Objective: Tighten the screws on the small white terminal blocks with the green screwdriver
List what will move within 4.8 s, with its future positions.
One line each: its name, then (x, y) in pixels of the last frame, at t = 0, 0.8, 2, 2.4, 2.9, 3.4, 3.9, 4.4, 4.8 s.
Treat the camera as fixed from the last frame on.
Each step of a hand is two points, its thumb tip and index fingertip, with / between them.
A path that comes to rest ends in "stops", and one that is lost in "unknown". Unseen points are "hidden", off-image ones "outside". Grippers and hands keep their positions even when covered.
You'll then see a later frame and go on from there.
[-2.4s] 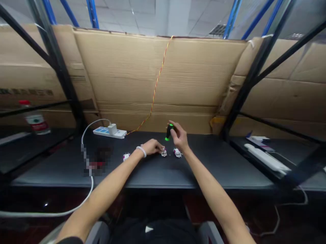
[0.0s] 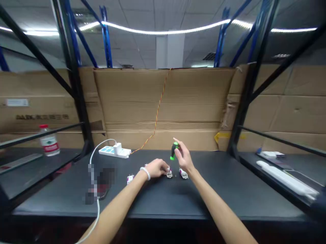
green and black screwdriver: (173, 156) (173, 155) (174, 155) (173, 154) (175, 155) (175, 154) (175, 154) (176, 153) (180, 152)
right hand: (174, 150)/(173, 139) (174, 149)/(173, 141) (177, 148)/(175, 138) (175, 149)/(174, 138) (175, 149)/(174, 138) (174, 149)/(175, 137) (174, 149)/(175, 138) (178, 147)/(179, 136) (181, 144)/(183, 135)

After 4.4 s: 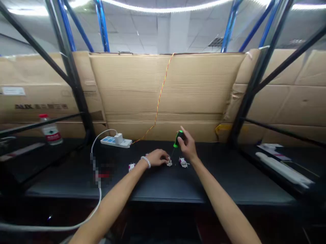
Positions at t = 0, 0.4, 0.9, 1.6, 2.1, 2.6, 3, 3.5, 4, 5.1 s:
green and black screwdriver: (176, 144) (180, 142) (183, 141) (183, 141) (184, 141) (184, 139) (174, 144) (174, 145) (173, 146) (171, 146)
small white and purple terminal block: hidden hidden hidden (159, 155) (159, 155) (159, 158) (163, 161) (165, 162) stops
left hand: (168, 163)/(169, 162) (169, 166)/(174, 164) (169, 167)/(174, 162) (173, 170)/(175, 172) (176, 166)/(180, 168) (158, 162)/(163, 156) (162, 166)/(166, 160) stops
right hand: (178, 137)/(179, 127) (181, 135)/(184, 126) (185, 134)/(187, 126) (185, 134)/(187, 126) (185, 134)/(187, 126) (186, 132)/(190, 126) (175, 138)/(178, 131) (173, 140)/(176, 132) (173, 141)/(176, 132) (173, 140)/(172, 133)

